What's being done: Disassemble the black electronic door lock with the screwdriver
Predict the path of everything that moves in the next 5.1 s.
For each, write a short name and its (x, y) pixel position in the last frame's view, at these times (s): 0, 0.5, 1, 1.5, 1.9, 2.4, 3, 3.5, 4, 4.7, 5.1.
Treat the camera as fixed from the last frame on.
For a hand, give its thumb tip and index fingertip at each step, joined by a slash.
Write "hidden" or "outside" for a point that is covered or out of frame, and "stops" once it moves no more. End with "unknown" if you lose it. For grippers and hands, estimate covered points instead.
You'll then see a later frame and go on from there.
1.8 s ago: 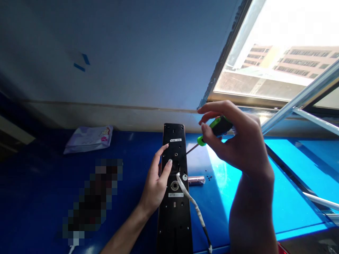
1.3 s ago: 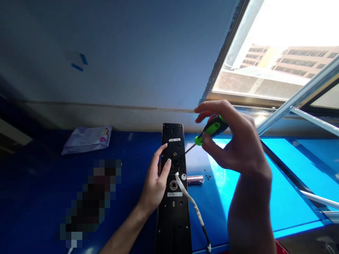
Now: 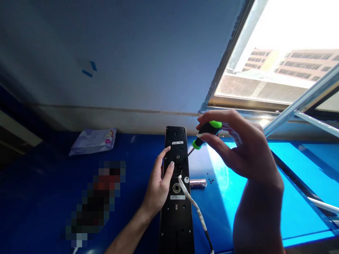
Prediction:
green and black screwdriver: (201, 138) (198, 140) (196, 136) (195, 136) (195, 136) (200, 137) (196, 136) (198, 135) (227, 129) (222, 148) (221, 151)
black electronic door lock: (177, 190) (177, 190) (176, 188) (176, 188) (176, 189) (177, 188) (177, 187) (176, 184) (177, 178) stops
left hand: (172, 161)/(170, 148) (172, 161)/(170, 148) (172, 160)/(169, 146) (172, 160)/(170, 147) (173, 161)/(169, 147) (172, 160)/(169, 147) (173, 159)/(169, 146) (173, 156)/(169, 143) (174, 149)/(176, 137) (202, 170)/(202, 173) (200, 173)/(202, 175)
right hand: (200, 137)/(192, 126) (196, 139)/(193, 124) (195, 136)/(190, 116) (201, 129)/(191, 109) (205, 126)/(194, 105) (195, 137)/(195, 119) (200, 132)/(187, 116) (199, 134)/(191, 121) (222, 130)/(228, 110) (218, 147)/(221, 137) (216, 149)/(219, 140)

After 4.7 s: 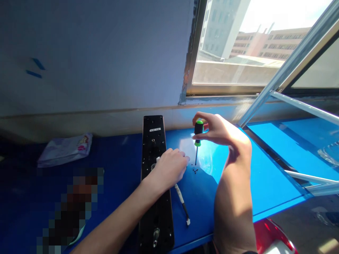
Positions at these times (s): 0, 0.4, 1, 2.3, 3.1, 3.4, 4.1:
green and black screwdriver: (198, 138) (197, 142) (204, 143) (175, 128) (162, 134) (161, 132) (157, 133)
left hand: (184, 164)/(184, 166) (182, 166)/(185, 168) (189, 172)/(190, 175) (162, 168)/(162, 161) (158, 165)/(161, 165) (159, 166)/(162, 164) (163, 166)/(162, 165)
right hand: (194, 138)/(196, 128) (192, 141)/(195, 131) (199, 143)/(201, 133) (167, 129)/(180, 106) (158, 138)/(165, 111) (159, 137)/(163, 111) (150, 142)/(157, 111)

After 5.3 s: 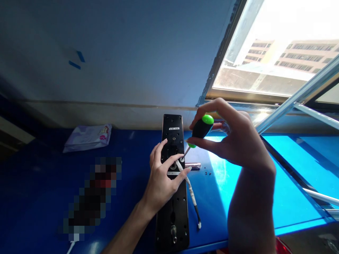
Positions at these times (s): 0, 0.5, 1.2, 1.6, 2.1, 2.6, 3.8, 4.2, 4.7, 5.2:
green and black screwdriver: (197, 134) (192, 132) (195, 129) (193, 129) (193, 128) (195, 130) (197, 132) (210, 138) (231, 157) (227, 152)
left hand: (186, 166)/(183, 157) (188, 170)/(182, 152) (185, 167)/(180, 149) (185, 166)/(180, 148) (188, 172)/(180, 148) (187, 169)/(180, 148) (186, 171)/(180, 148) (186, 173)/(181, 150) (198, 173)/(202, 160) (199, 172)/(200, 162)
right hand: (188, 141)/(194, 122) (195, 127)/(183, 110) (197, 118)/(192, 105) (195, 119)/(189, 105) (201, 115)/(189, 101) (199, 122)/(196, 107) (196, 136)/(192, 108) (201, 144)/(213, 117) (225, 155)/(235, 140) (222, 151)/(233, 137)

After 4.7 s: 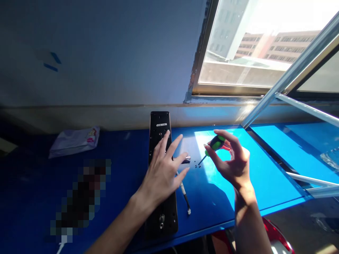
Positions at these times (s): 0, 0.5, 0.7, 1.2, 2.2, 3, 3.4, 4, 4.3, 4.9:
green and black screwdriver: (212, 148) (209, 144) (214, 136) (189, 133) (187, 138) (178, 135) (163, 131) (150, 142) (142, 142) (140, 151)
left hand: (185, 166)/(188, 154) (186, 166)/(187, 156) (178, 164)/(179, 149) (159, 166)/(159, 160) (155, 166)/(153, 168) (155, 164)/(153, 166) (143, 157)/(145, 147) (151, 161)/(149, 147) (152, 159)/(152, 148) (159, 169)/(158, 151)
right hand: (207, 147)/(215, 131) (205, 144)/(213, 129) (207, 136)/(225, 113) (187, 128)/(202, 113) (186, 133)/(200, 118) (171, 140)/(195, 112) (161, 142)/(172, 106) (152, 152)/(146, 122) (154, 146)/(140, 119) (140, 148)/(129, 133)

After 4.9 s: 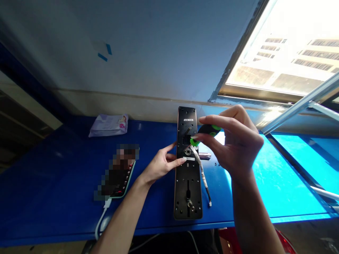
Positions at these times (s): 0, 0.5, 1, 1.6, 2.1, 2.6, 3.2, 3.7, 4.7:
right hand: (194, 134)/(198, 118) (209, 127)/(198, 107) (206, 131)/(197, 110) (202, 129)/(198, 109) (211, 128)/(204, 103) (201, 131)/(201, 109) (209, 127)/(199, 104) (207, 129)/(199, 106) (186, 134)/(186, 116)

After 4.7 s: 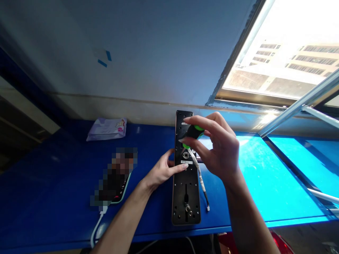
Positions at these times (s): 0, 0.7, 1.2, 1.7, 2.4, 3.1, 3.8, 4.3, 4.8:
green and black screwdriver: (191, 136) (208, 137) (262, 154) (253, 161) (254, 162) (286, 165) (286, 208) (250, 241) outside
left hand: (190, 165)/(183, 151) (189, 165)/(179, 145) (224, 159)/(228, 162) (213, 167)/(213, 169) (212, 168)/(214, 168) (218, 170)/(214, 170) (209, 207)/(209, 201) (203, 227)/(207, 211) (189, 217)/(184, 175)
right hand: (183, 138)/(183, 121) (203, 144)/(213, 121) (256, 152)/(275, 141) (249, 158)/(261, 149) (250, 160)/(265, 150) (273, 162)/(325, 151) (261, 208)/(336, 190) (236, 237)/(256, 231) (236, 251)/(257, 248)

